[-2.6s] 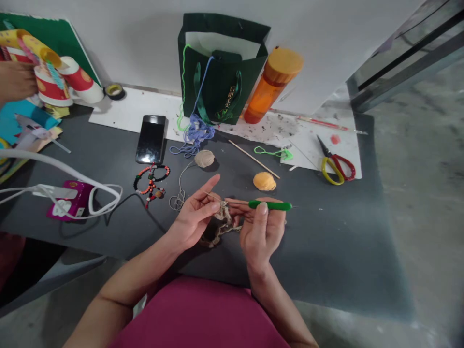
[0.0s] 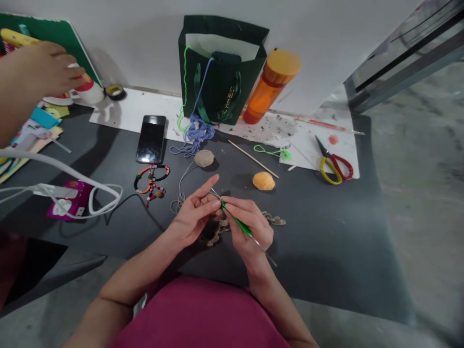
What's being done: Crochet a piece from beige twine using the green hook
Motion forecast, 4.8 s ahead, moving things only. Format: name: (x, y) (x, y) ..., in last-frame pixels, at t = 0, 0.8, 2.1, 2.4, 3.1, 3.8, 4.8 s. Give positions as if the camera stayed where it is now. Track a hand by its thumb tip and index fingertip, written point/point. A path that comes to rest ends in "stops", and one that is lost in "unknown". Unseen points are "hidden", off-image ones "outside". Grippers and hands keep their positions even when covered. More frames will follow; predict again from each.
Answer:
green crochet hook: (237, 221) (255, 205) (255, 209) (255, 211) (260, 208) (266, 205) (251, 199)
left hand: (223, 204)/(221, 177) (228, 210)/(227, 185) (226, 208)/(222, 182) (227, 207)/(222, 180) (226, 208)/(228, 186) (224, 210)/(228, 187) (231, 214)/(228, 187)
right hand: (226, 213)/(223, 211) (241, 203)/(240, 203) (236, 207)/(235, 205) (238, 207)/(237, 204) unknown

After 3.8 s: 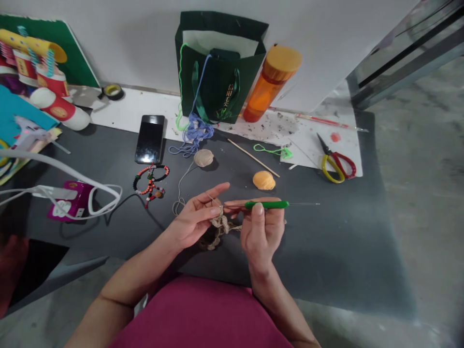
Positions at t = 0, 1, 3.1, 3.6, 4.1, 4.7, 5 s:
green crochet hook: (266, 205) (251, 198) (247, 199) (275, 222) (277, 202) (259, 197) (248, 213)
beige crocheted twine piece: (222, 223) (227, 223) (231, 235) (249, 259) (249, 228) (236, 221) (230, 230)
right hand: (253, 204)/(252, 203) (242, 197)/(239, 200) (239, 200)/(241, 201) (269, 227)/(262, 219) (260, 199)/(261, 201) (242, 195)/(245, 196) (232, 204)/(236, 205)

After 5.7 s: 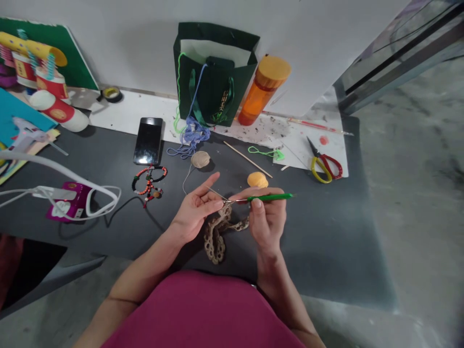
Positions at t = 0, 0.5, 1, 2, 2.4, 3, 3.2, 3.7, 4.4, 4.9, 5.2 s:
green crochet hook: (268, 197) (261, 210) (254, 202) (257, 200) (248, 210) (254, 194) (249, 207) (256, 194) (243, 216) (255, 201) (244, 215)
beige crocheted twine piece: (220, 222) (223, 219) (226, 219) (226, 217) (224, 219) (223, 221) (222, 225) (225, 219) (224, 219) (228, 216) (225, 222)
left hand: (226, 203)/(221, 174) (224, 200)/(224, 180) (229, 205)/(224, 179) (228, 206)/(225, 182) (227, 204)/(223, 180) (229, 210)/(232, 188) (229, 206)/(220, 177) (228, 206)/(227, 182) (226, 202)/(223, 180) (231, 207)/(227, 183) (227, 204)/(222, 177)
right hand: (254, 199)/(253, 199) (240, 205)/(237, 201) (238, 201)/(240, 200) (248, 197)/(245, 199) (233, 205)/(233, 203) (248, 193)/(241, 197) (235, 204)/(234, 202) (248, 194)/(245, 196) (232, 209)/(230, 206) (244, 199)/(241, 198) (232, 208)/(232, 206)

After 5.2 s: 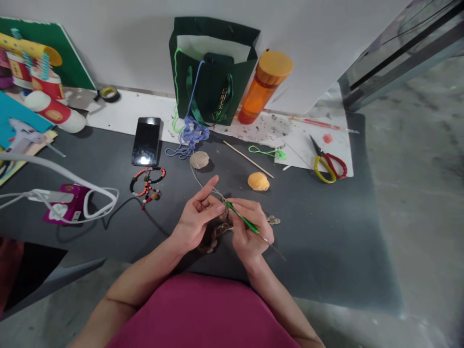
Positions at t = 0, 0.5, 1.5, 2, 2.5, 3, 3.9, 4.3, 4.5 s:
green crochet hook: (243, 218) (266, 200) (261, 197) (250, 209) (264, 214) (264, 209) (259, 208) (265, 200) (263, 197)
left hand: (225, 207)/(221, 178) (224, 203)/(220, 181) (225, 208)/(229, 190) (228, 210)/(215, 175) (223, 204)/(217, 177) (224, 205)/(221, 180) (226, 207)/(222, 181) (225, 204)/(225, 188) (227, 207)/(226, 188)
right hand: (231, 211)/(230, 210) (258, 198)/(252, 202) (253, 195)/(245, 201) (239, 205)/(241, 206) (249, 211)/(245, 209) (250, 207)/(247, 204) (246, 205)/(243, 204) (260, 198)/(254, 203) (259, 195)/(250, 201)

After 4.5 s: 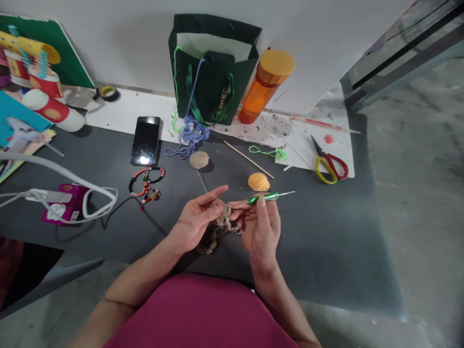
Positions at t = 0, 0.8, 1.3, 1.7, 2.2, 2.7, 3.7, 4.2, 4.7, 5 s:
green crochet hook: (263, 198) (247, 212) (262, 207) (263, 201) (247, 216) (249, 213) (249, 212) (260, 207) (253, 199) (239, 219)
left hand: (226, 208)/(226, 189) (226, 209)/(216, 179) (226, 209)/(221, 182) (226, 213)/(227, 190) (227, 211)/(216, 177) (225, 214)/(225, 181) (226, 210)/(210, 172) (226, 210)/(222, 181) (227, 214)/(228, 187) (227, 209)/(214, 177)
right hand: (259, 196)/(249, 201) (234, 210)/(231, 207) (250, 206)/(248, 207) (255, 200)/(249, 204) (232, 211)/(236, 210) (238, 212)/(239, 214) (232, 210)/(233, 209) (245, 206)/(247, 206) (247, 200)/(242, 203) (226, 213)/(228, 213)

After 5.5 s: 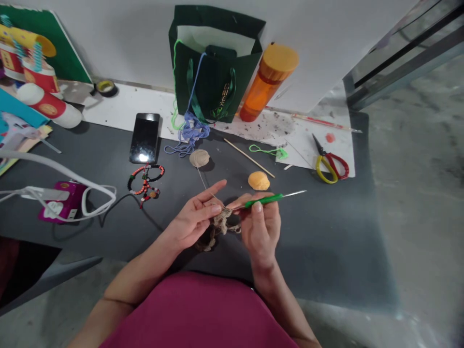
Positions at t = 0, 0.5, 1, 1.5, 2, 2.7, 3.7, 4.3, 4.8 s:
green crochet hook: (263, 200) (257, 229) (265, 219) (256, 210) (262, 209) (259, 209) (249, 205) stops
left hand: (224, 207)/(226, 184) (222, 210)/(217, 184) (223, 203)/(222, 180) (228, 209)/(223, 181) (227, 209)/(220, 175) (226, 208)/(222, 178) (230, 210)/(215, 175) (230, 211)/(227, 182) (232, 212)/(227, 182)
right hand: (256, 202)/(249, 203) (238, 219)/(233, 215) (245, 214)/(242, 208) (239, 208)/(239, 207) (247, 206)/(245, 206) (243, 207)/(240, 205) (236, 203)/(234, 203) stops

